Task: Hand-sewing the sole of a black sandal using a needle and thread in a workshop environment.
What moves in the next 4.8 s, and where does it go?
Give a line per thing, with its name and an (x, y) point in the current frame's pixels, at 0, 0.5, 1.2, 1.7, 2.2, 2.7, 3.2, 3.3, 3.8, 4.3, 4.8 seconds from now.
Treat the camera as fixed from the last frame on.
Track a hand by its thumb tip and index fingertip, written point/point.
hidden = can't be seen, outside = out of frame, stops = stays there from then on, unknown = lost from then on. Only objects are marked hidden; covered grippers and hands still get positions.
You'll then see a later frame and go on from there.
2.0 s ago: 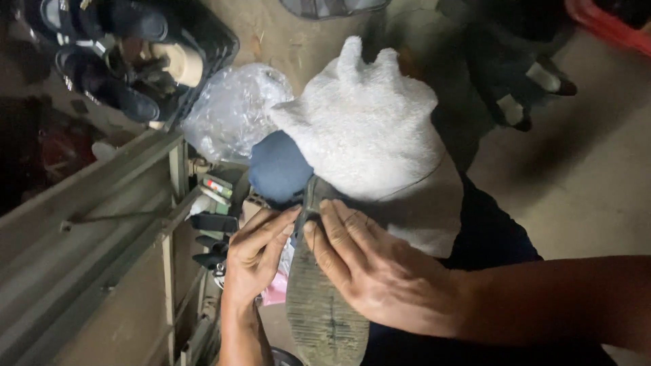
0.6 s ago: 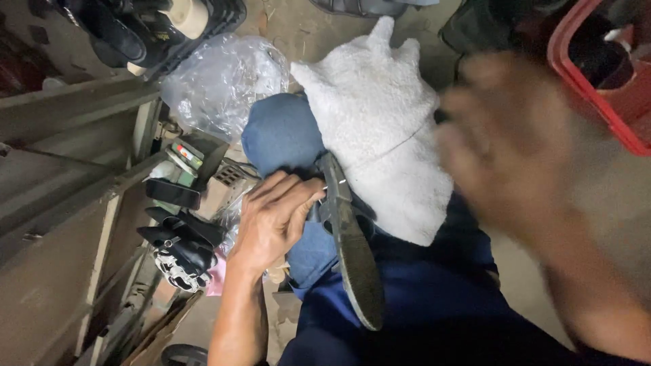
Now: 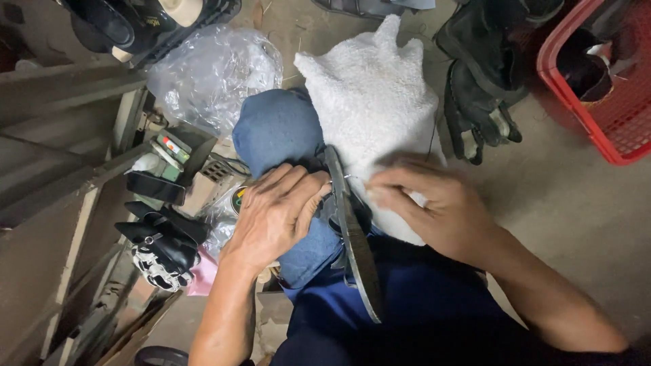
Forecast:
black sandal: (349, 232) (341, 219) (332, 220) (332, 208) (322, 188) (341, 205) (345, 210) (346, 208) (354, 215) (365, 214) (366, 214)
sewing awl needle: (332, 182) (327, 176) (287, 187) (246, 219) (249, 201) (251, 197) (289, 187) (294, 192) (319, 219) (345, 218) (340, 196)
black thread: (361, 181) hidden hidden (286, 201) (383, 190) hidden hidden hidden hidden hidden hidden
left hand: (327, 189)/(322, 184) (320, 180)/(319, 177) (316, 194)/(276, 189) (271, 224)/(235, 221) (268, 195)/(244, 201) (267, 187)/(266, 187) (278, 184)/(291, 171) (285, 207)/(301, 202) (319, 198)/(310, 219) (325, 212)/(326, 172) (335, 180)/(337, 156)
right hand: (378, 194)/(369, 192) (384, 187)/(338, 158) (371, 188)/(321, 169) (367, 175)/(331, 164) (382, 182)/(387, 200) (373, 278)/(375, 183) (366, 282)/(368, 222) (365, 277)/(369, 222) (391, 259)/(389, 239) (396, 259)/(391, 236) (399, 258)/(394, 236)

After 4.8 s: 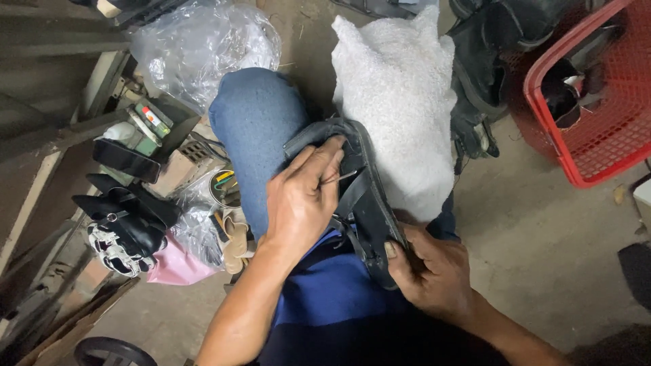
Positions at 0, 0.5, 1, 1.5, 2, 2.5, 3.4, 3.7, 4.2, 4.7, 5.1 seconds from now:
black sandal: (364, 198) (369, 198) (346, 174) (337, 185) (337, 185) (337, 185) (420, 174) (424, 175) (427, 173) (435, 173) (443, 170)
sewing awl needle: (340, 178) (351, 167) (297, 184) (281, 180) (263, 227) (296, 207) (368, 163) (376, 161) (381, 159) stops
black thread: hidden hidden (269, 186) (402, 186) (390, 166) (366, 146) (265, 185) stops
left hand: (336, 160)/(342, 137) (342, 164)/(345, 163) (299, 187)/(296, 194) (268, 188)/(284, 196) (286, 221)/(299, 199) (222, 200)/(213, 185) (350, 201)/(363, 165) (356, 199)/(370, 163) (360, 195)/(374, 162) stops
right hand: (391, 246)/(387, 224) (395, 244)/(391, 225) (386, 223)/(385, 203) (512, 184)/(502, 203) (637, 164)/(590, 198) (402, 274)/(404, 208) (488, 171)/(487, 151) (488, 169)/(487, 151) (489, 168)/(490, 148) (446, 212)/(454, 203) (462, 183)/(480, 161)

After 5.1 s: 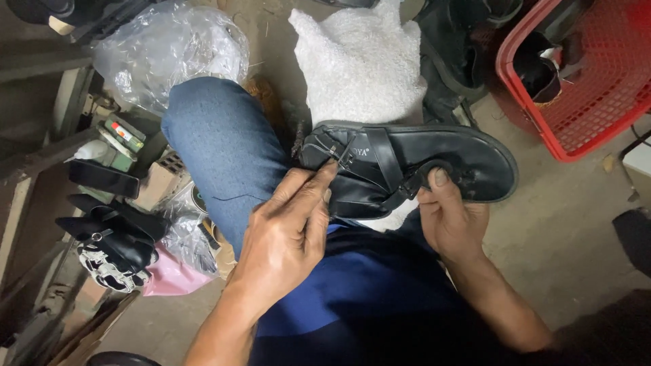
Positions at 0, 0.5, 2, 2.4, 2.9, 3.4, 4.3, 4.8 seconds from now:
black sandal: (405, 169) (406, 168) (354, 205) (351, 203) (355, 218) (320, 235) (333, 204) (322, 195)
sewing awl needle: (339, 160) (340, 159) (327, 142) (330, 137) (341, 141) (276, 191) (313, 170) (310, 163)
black thread: (234, 198) (234, 198) (234, 198) (234, 198) (234, 198) (234, 198) (346, 166) (331, 175)
left hand: (322, 199)/(334, 164) (324, 198)/(335, 163) (306, 164)/(330, 139) (311, 163)/(331, 136) (325, 167)/(340, 143) (278, 194)/(273, 196) (312, 174)/(295, 178) (306, 166)/(284, 171)
right hand: (435, 176)/(451, 152) (435, 176)/(452, 153) (414, 238)/(366, 177) (403, 222)/(368, 176) (390, 231)/(356, 194) (394, 237)/(390, 207) (368, 192)/(362, 185) (347, 194)/(328, 151)

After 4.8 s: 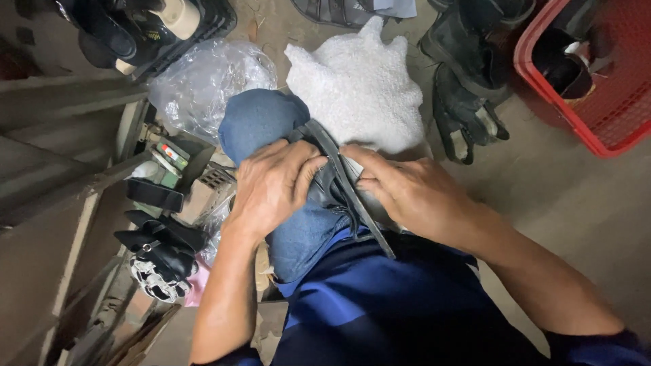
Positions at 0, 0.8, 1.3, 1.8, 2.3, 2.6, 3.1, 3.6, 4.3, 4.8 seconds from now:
black sandal: (341, 188) (337, 193) (336, 187) (319, 181) (319, 181) (335, 175) (351, 171) (349, 170) (335, 158) (350, 159)
sewing awl needle: (329, 159) (296, 174) (238, 209) (255, 218) (278, 200) (292, 189) (315, 171) (319, 167) (296, 195) (321, 171)
black thread: (351, 175) (315, 183) (290, 188) (370, 170) (373, 178) hidden hidden hidden (242, 179) (212, 186)
left hand: (324, 161)/(305, 168) (324, 179)/(273, 183) (266, 212)/(224, 204) (279, 212)/(261, 212) (288, 195)/(275, 188) (296, 172)/(306, 162) (310, 163)/(308, 154) (316, 159)/(311, 170) (301, 185)/(299, 183) (312, 160)/(317, 160)
right hand: (364, 188)/(344, 147) (373, 158)/(326, 157) (369, 166)/(329, 153) (384, 185)/(391, 194) (410, 226)/(403, 199) (369, 221)/(365, 187) (395, 195)/(384, 172) (381, 195)/(370, 171) (384, 176)/(373, 152) (396, 184)/(391, 162)

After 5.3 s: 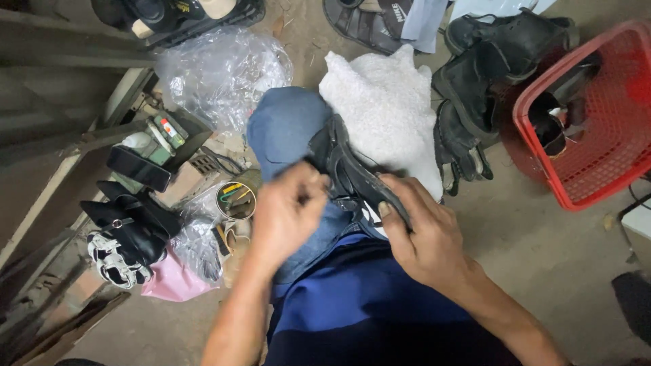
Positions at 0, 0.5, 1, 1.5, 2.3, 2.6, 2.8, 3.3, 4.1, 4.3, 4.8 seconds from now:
black sandal: (356, 178) (377, 179) (396, 175) (400, 175) (403, 171) (359, 160) (346, 163) (357, 174) (418, 179) (431, 180) (430, 183)
sewing awl needle: (368, 188) (386, 204) (389, 195) (391, 186) (358, 174) (276, 193) (207, 210) (257, 192) (294, 182) (305, 180) (329, 174)
black thread: (267, 165) (267, 165) (267, 165) hidden hidden (317, 177) (291, 162) (397, 139) (428, 137) stops
left hand: (325, 195)/(324, 199) (371, 168)/(366, 178) (360, 169)/(364, 172) (370, 172)/(384, 136) (372, 169)/(375, 168) (312, 186)/(306, 199) (246, 191)/(257, 211) (275, 190)/(276, 209) (335, 162)/(331, 166) (367, 168)/(352, 181) (352, 184)/(344, 145)
right hand: (386, 200)/(376, 178) (416, 205)/(413, 185) (448, 213)/(449, 194) (446, 212)/(446, 194) (454, 205)/(450, 182) (399, 187)/(394, 153) (375, 198)/(377, 154) (570, 118)/(575, 167) (447, 204)/(442, 188) (452, 204)/(459, 193) (465, 200)/(469, 186)

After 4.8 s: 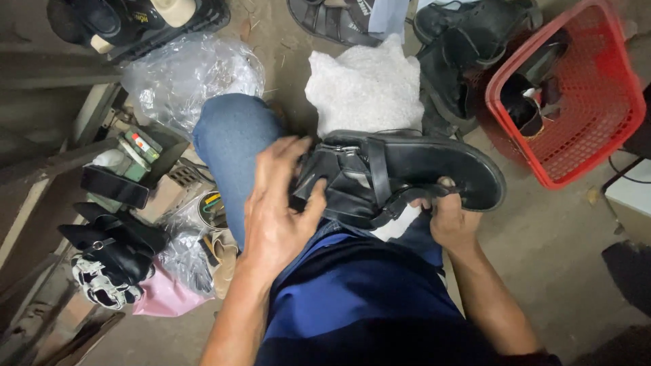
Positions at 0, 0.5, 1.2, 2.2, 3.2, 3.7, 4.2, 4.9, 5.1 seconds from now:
black sandal: (399, 178) (412, 178) (359, 164) (321, 187) (328, 190) (388, 186) (397, 178) (404, 176) (407, 176)
sewing awl needle: (297, 178) (301, 174) (306, 169) hidden (249, 207) (349, 191) (364, 181) (370, 173) (371, 171)
black thread: (397, 130) (397, 130) (397, 130) (283, 188) hidden hidden hidden hidden hidden
left hand: (323, 186)/(308, 148) (347, 175)/(350, 169) (318, 166)/(318, 163) (272, 204)/(278, 197) (266, 206)/(255, 188) (335, 227)/(342, 193) (343, 221)/(355, 193) (355, 209)/(363, 179) (356, 209)/(365, 177)
right hand: (444, 190)/(446, 176) (450, 192)/(444, 186) (381, 207)/(379, 196) (335, 167)/(336, 156) (347, 245)/(356, 194) (450, 189)/(440, 204) (460, 171)/(452, 193) (462, 173)/(460, 197) (464, 180)/(454, 190)

